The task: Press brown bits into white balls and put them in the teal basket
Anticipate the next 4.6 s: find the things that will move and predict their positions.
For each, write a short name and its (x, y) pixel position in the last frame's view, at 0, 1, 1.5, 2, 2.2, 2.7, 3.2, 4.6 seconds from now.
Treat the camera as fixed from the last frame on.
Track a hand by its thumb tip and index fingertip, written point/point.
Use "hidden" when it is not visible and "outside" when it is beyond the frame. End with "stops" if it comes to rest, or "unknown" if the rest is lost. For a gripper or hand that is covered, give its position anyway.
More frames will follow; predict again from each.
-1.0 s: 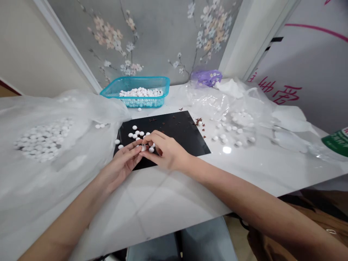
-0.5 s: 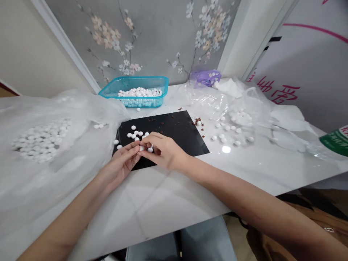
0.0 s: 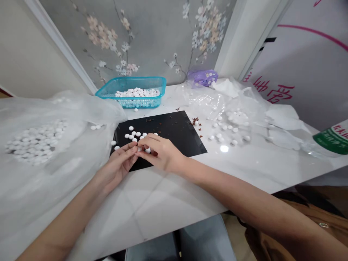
white ball: (139, 149) (143, 152) (147, 160) stops
white ball: hidden hidden hidden hidden hidden (132, 140) (140, 148) (136, 148)
small brown bit: hidden hidden hidden hidden hidden (144, 135) (140, 142) hidden
left hand: (138, 148)/(138, 144) (143, 153)/(142, 148) (62, 147)/(56, 148) (47, 165)/(37, 166) (48, 160)/(37, 163) (131, 141)/(132, 137) (139, 148)/(142, 148) (137, 149)/(137, 152)
right hand: (139, 153)/(139, 152) (193, 127)/(192, 127) (202, 136)/(199, 137) (192, 127)/(190, 127) (187, 122)/(183, 122) (147, 135)/(146, 136) (144, 144)/(143, 147) (138, 152)/(140, 153)

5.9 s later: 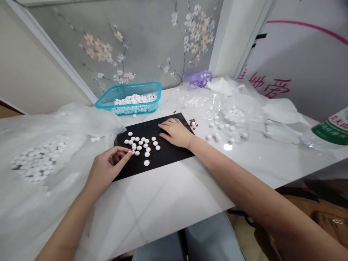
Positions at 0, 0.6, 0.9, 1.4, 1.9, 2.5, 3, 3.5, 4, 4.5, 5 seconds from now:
white ball: hidden hidden hidden hidden hidden (135, 146) (141, 148) (138, 148) (138, 150) (140, 152) (138, 149)
small brown bit: hidden hidden hidden hidden hidden (148, 138) (141, 144) (139, 148) hidden hidden hidden
left hand: (132, 155)/(131, 153) (114, 148)/(115, 143) (118, 149)/(119, 144) (96, 143)/(97, 139) (92, 145)/(93, 142) (136, 147)/(133, 144) (141, 150)/(140, 149) (138, 149)/(139, 151) (137, 150)/(138, 154) stops
right hand: (161, 134)/(158, 126) (163, 129)/(162, 131) (162, 130)/(161, 131) (161, 131)/(162, 132) (161, 132)/(161, 134) (150, 138)/(149, 141) (143, 145)/(143, 148) (141, 151)/(140, 150) (141, 152)/(142, 157) (141, 157)/(143, 158) (140, 154)/(142, 155)

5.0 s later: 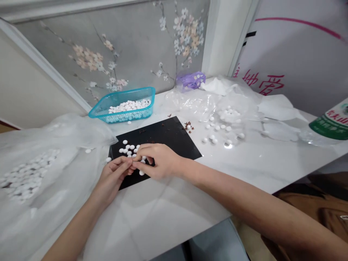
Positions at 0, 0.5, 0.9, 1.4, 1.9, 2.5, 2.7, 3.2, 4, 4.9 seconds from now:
white ball: (133, 159) (135, 165) (137, 162) stops
white ball: hidden hidden hidden hidden hidden hidden hidden (80, 153) (136, 161) (135, 161)
left hand: (132, 161)/(132, 165) (136, 167)/(134, 165) (136, 165)/(137, 158) (92, 159)/(93, 152) (92, 159)/(90, 155) (91, 158)/(91, 151) (87, 158)/(87, 154) (84, 155)/(81, 149) (138, 163)/(137, 163) (135, 163)/(136, 165)
right hand: (134, 165)/(136, 166) (187, 126)/(182, 124) (186, 128)/(182, 129) (176, 122)/(173, 122) (175, 122)/(172, 123) (175, 122)/(171, 123) (174, 121)/(171, 122) (171, 120)/(168, 121) (136, 156)/(136, 157) (135, 165)/(138, 163)

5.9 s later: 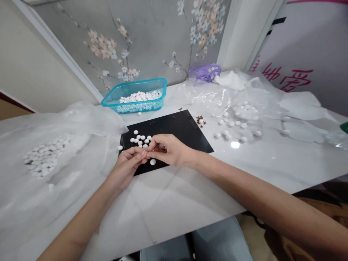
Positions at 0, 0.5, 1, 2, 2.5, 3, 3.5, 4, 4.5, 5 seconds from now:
white ball: hidden hidden hidden hidden hidden (74, 162) (75, 152) (122, 142) (147, 152) (146, 152)
small brown bit: hidden hidden hidden hidden hidden hidden (175, 127) (158, 135) (149, 149) (149, 149)
left hand: (146, 152)/(145, 157) (150, 152)/(148, 154) (147, 150)/(146, 144) (83, 156)/(77, 160) unknown
right hand: (146, 157)/(151, 154) (159, 140)/(160, 139) (208, 126)/(205, 126) (188, 123)/(189, 123) (189, 120)/(185, 117) (186, 119)/(183, 120) (179, 127)/(175, 130) (166, 135)/(157, 137) (153, 149)/(144, 146) (153, 151)/(145, 152)

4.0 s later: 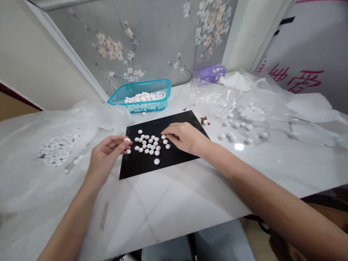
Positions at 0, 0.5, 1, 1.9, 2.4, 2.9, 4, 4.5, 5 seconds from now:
white ball: (127, 141) (150, 151) (150, 151) (151, 153) (151, 154) (151, 154) (145, 150) (134, 146) (132, 145)
small brown bit: (163, 134) (153, 147) (153, 147) (153, 148) hidden hidden hidden hidden hidden
left hand: (129, 142)/(127, 140) (151, 154)/(149, 153) (151, 156)/(151, 151) (153, 158)/(152, 153) (152, 157)/(152, 157) (152, 158)/(151, 156) (147, 153)/(147, 148) (136, 149)/(136, 141) (133, 150)/(131, 141)
right hand: (170, 135)/(162, 136) (157, 148)/(149, 145) (157, 150)/(150, 151) (157, 149)/(149, 149) (158, 155)/(147, 147) (156, 157)/(143, 150) (162, 148)/(152, 134) (202, 124)/(202, 117) (206, 124)/(201, 122)

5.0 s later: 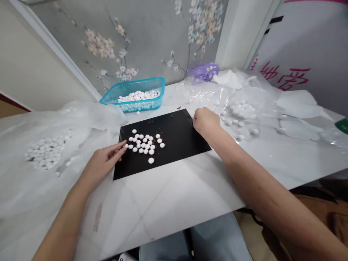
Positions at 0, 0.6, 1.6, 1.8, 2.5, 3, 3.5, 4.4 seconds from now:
white ball: hidden (78, 157) (132, 145) (137, 146) (138, 148) (138, 147) (138, 146) (146, 152)
small brown bit: hidden hidden (176, 119) (171, 125) (160, 135) (159, 133) (160, 133) (144, 146)
left hand: (127, 151)/(125, 142) (80, 160)/(74, 160) (135, 146)/(134, 143) (138, 149)/(137, 145) (139, 150)/(139, 147) (138, 149)/(138, 146) (139, 149)/(139, 145) (146, 153)/(148, 154)
right hand: (199, 122)/(195, 120) (198, 123)/(192, 120) (178, 121)/(175, 121) (174, 127)/(170, 127) (163, 136)/(162, 136) (161, 132)/(161, 134) (160, 133)/(160, 134) (148, 149)/(147, 151)

